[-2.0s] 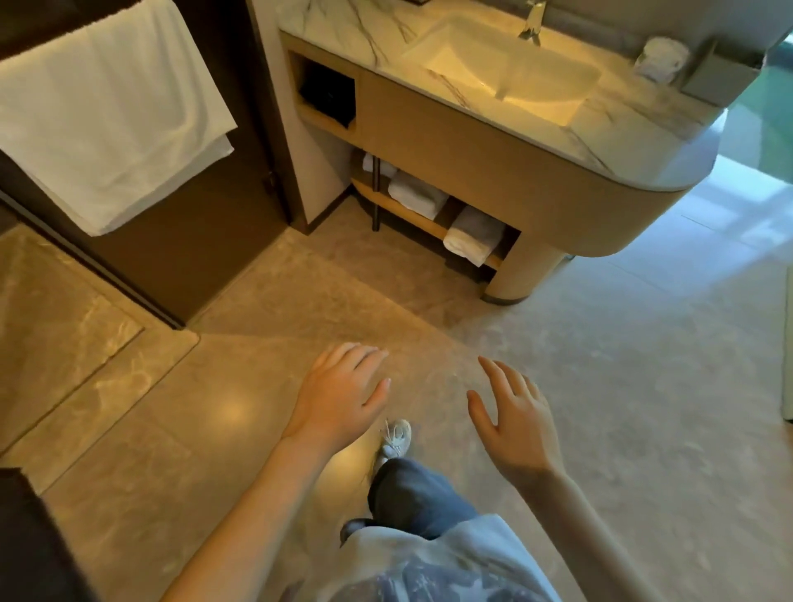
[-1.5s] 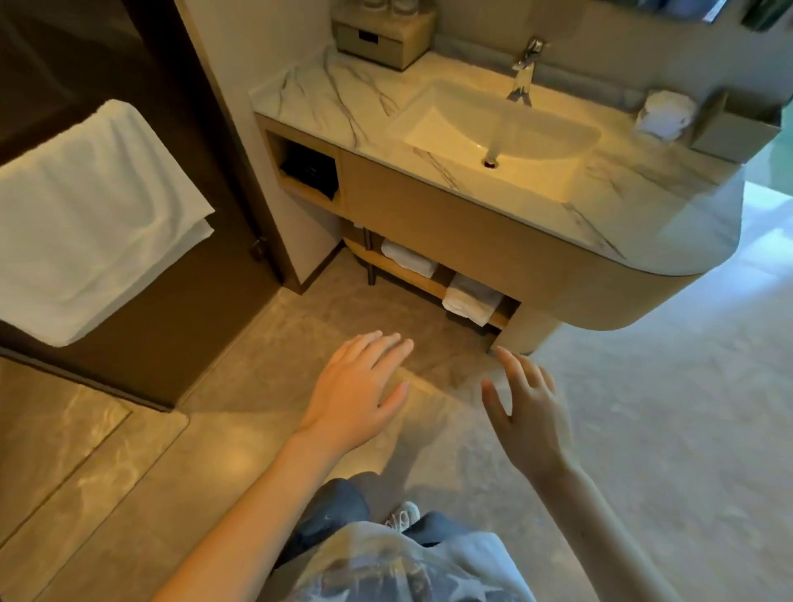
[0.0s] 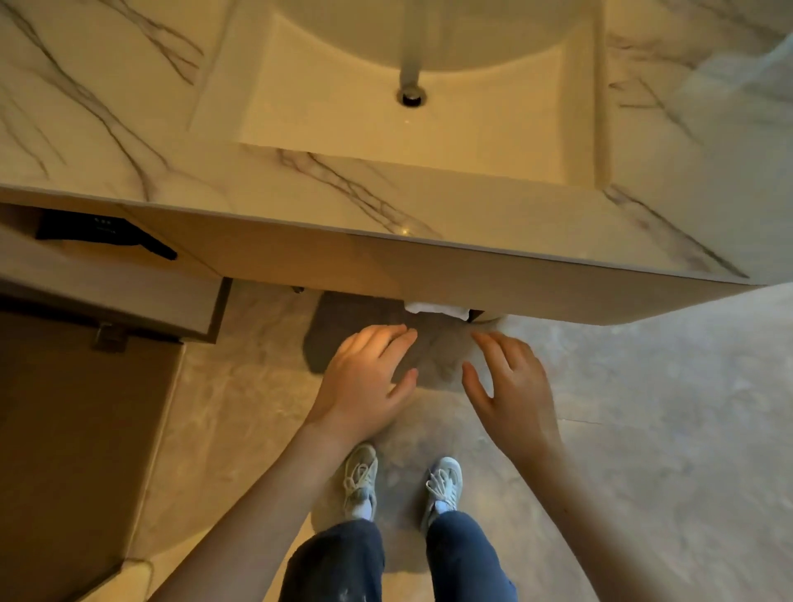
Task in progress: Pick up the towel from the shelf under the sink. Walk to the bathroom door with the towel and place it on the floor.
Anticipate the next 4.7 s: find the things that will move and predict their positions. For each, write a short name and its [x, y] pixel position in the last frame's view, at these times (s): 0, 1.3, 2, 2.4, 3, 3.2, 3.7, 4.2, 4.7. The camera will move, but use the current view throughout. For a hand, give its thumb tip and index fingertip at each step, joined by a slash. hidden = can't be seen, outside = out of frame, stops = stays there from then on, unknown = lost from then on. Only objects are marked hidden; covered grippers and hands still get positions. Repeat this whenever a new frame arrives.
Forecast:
white towel: [437, 309] [437, 309] [436, 300] [435, 321] [436, 321] [431, 337] [450, 396] [532, 335] hidden
left hand: [409, 370]/[409, 335] [420, 326]/[419, 309] [418, 305]/[415, 292] [416, 330]/[409, 310] [419, 318]/[416, 302] [413, 335]/[410, 317] [412, 396]/[403, 360] [419, 317]/[395, 202] unknown
right hand: [469, 364]/[476, 337] [458, 326]/[461, 312] [456, 309]/[458, 300] [451, 333]/[455, 325] [447, 331]/[456, 309] [444, 347]/[454, 325] [474, 417]/[488, 373] [581, 381]/[651, 263] unknown

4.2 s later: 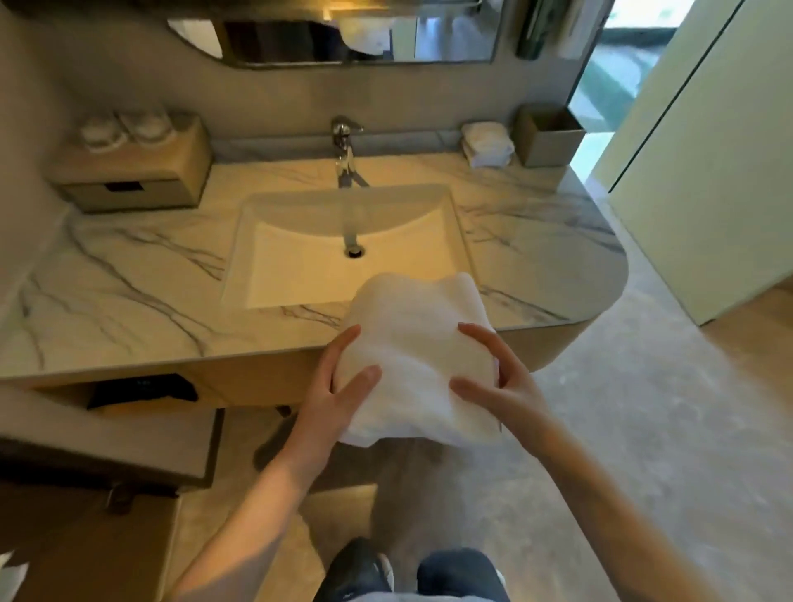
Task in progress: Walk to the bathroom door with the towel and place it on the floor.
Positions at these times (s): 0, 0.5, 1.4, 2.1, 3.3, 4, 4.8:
white towel: [416, 360] [497, 302] outside [748, 140] outside outside outside
left hand: [378, 367]/[359, 325] [445, 311]/[425, 250] outside/[760, 245] [731, 158]/[678, 125] outside outside outside
right hand: [452, 380]/[462, 326] [533, 326]/[561, 264] outside [759, 154]/[754, 115] outside outside outside

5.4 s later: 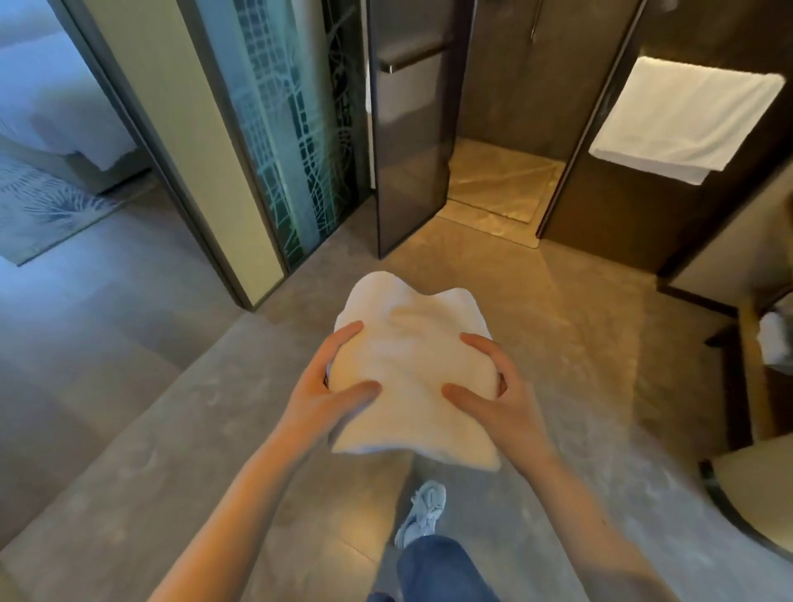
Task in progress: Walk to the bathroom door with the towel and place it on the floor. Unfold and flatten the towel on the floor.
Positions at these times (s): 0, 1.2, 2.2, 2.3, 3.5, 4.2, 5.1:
white towel: [413, 370] [471, 112] [528, 143] [524, 158] [489, 263] stops
left hand: [378, 379]/[360, 320] [452, 109]/[455, 92] [516, 145]/[514, 131] [513, 160]/[512, 146] [490, 264]/[492, 257] [489, 268]/[491, 259] [490, 256]/[492, 256]
right hand: [444, 387]/[463, 337] [485, 126]/[501, 104] [536, 152]/[546, 141] [532, 167]/[541, 156] [493, 263]/[498, 257] [494, 266]/[498, 261] [498, 274]/[504, 269]

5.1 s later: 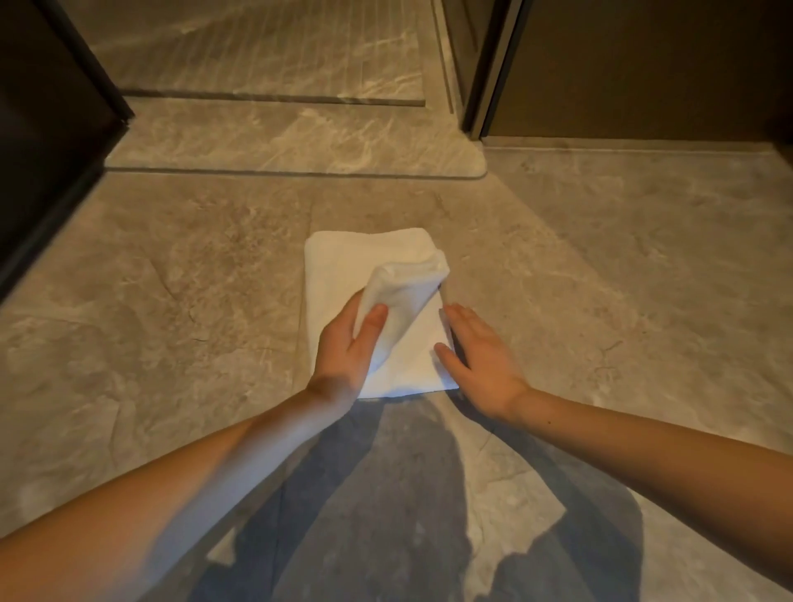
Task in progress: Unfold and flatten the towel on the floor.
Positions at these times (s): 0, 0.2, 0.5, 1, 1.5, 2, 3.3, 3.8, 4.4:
white towel: [382, 313] [375, 315] [376, 313] [341, 319] [292, 321] [298, 316] [225, 309] [222, 310] [218, 311]
left hand: [382, 301]/[391, 288] [363, 293]/[371, 289] [363, 292]/[353, 256] [276, 283]/[266, 235] [173, 369]/[148, 360] [290, 335]/[300, 300] [185, 350]/[190, 311] [103, 381]/[88, 351] [93, 390]/[95, 369]
right hand: [438, 343]/[445, 303] [420, 367]/[419, 319] [420, 367]/[420, 319] [387, 368]/[385, 314] [392, 366]/[386, 311] [330, 330]/[332, 288] [244, 312]/[235, 269] [241, 335]/[229, 294] [244, 334]/[230, 295]

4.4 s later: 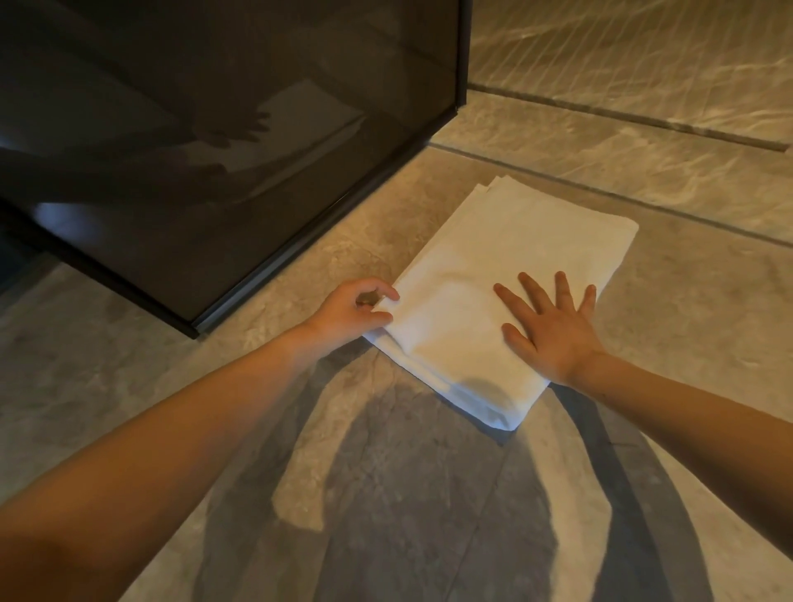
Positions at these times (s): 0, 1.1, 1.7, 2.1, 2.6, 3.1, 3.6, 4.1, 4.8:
white towel: [498, 295] [503, 315] [583, 308] [605, 340] [591, 345] [573, 349] [581, 351] [633, 367] [638, 395]
left hand: [389, 316]/[398, 301] [477, 331]/[522, 308] [692, 373]/[758, 357] [772, 474]/outside [689, 398]/[706, 359] [679, 409]/[698, 373] [673, 413]/[697, 379] [643, 412]/[691, 407] [604, 411]/[625, 366]
right hand: [505, 324]/[503, 284] [531, 270]/[509, 237] [765, 328]/[737, 236] outside [743, 409]/[763, 368] outside [745, 345]/[749, 306] [733, 450]/outside [712, 443]/[729, 394]

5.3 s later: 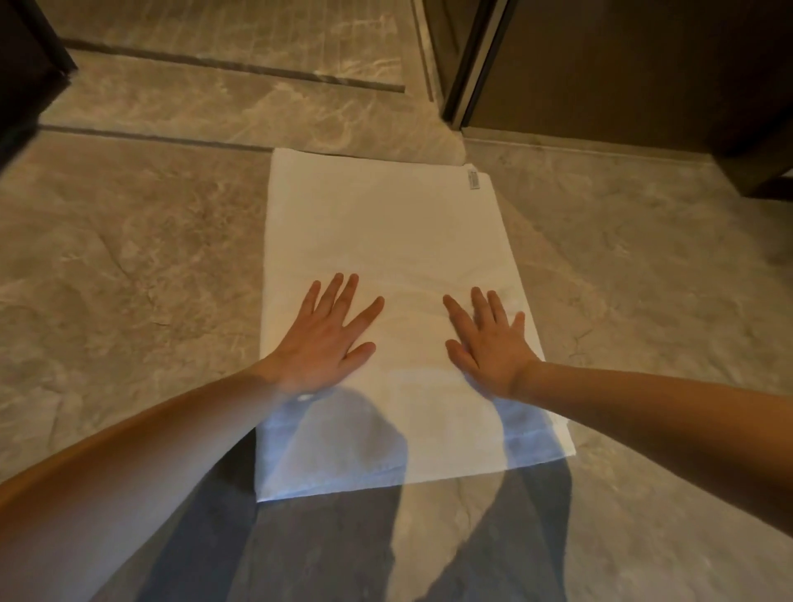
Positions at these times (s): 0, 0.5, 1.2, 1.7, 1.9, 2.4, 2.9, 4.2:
white towel: [396, 317] [397, 319] [399, 326] [401, 324] [403, 318] [306, 302] [283, 309] [306, 305]
left hand: [372, 341]/[377, 296] [373, 340]/[379, 294] [469, 254]/[482, 231] [438, 265]/[457, 233] [375, 257]/[402, 212] [59, 263]/[97, 203] [7, 312]/[16, 268] [149, 319]/[153, 274]
right hand: [449, 340]/[450, 297] [498, 305]/[507, 268] [485, 332]/[469, 286] [462, 356]/[439, 294] [399, 345]/[374, 280] [75, 389]/[34, 299] [84, 384]/[54, 348] [363, 272]/[361, 239]

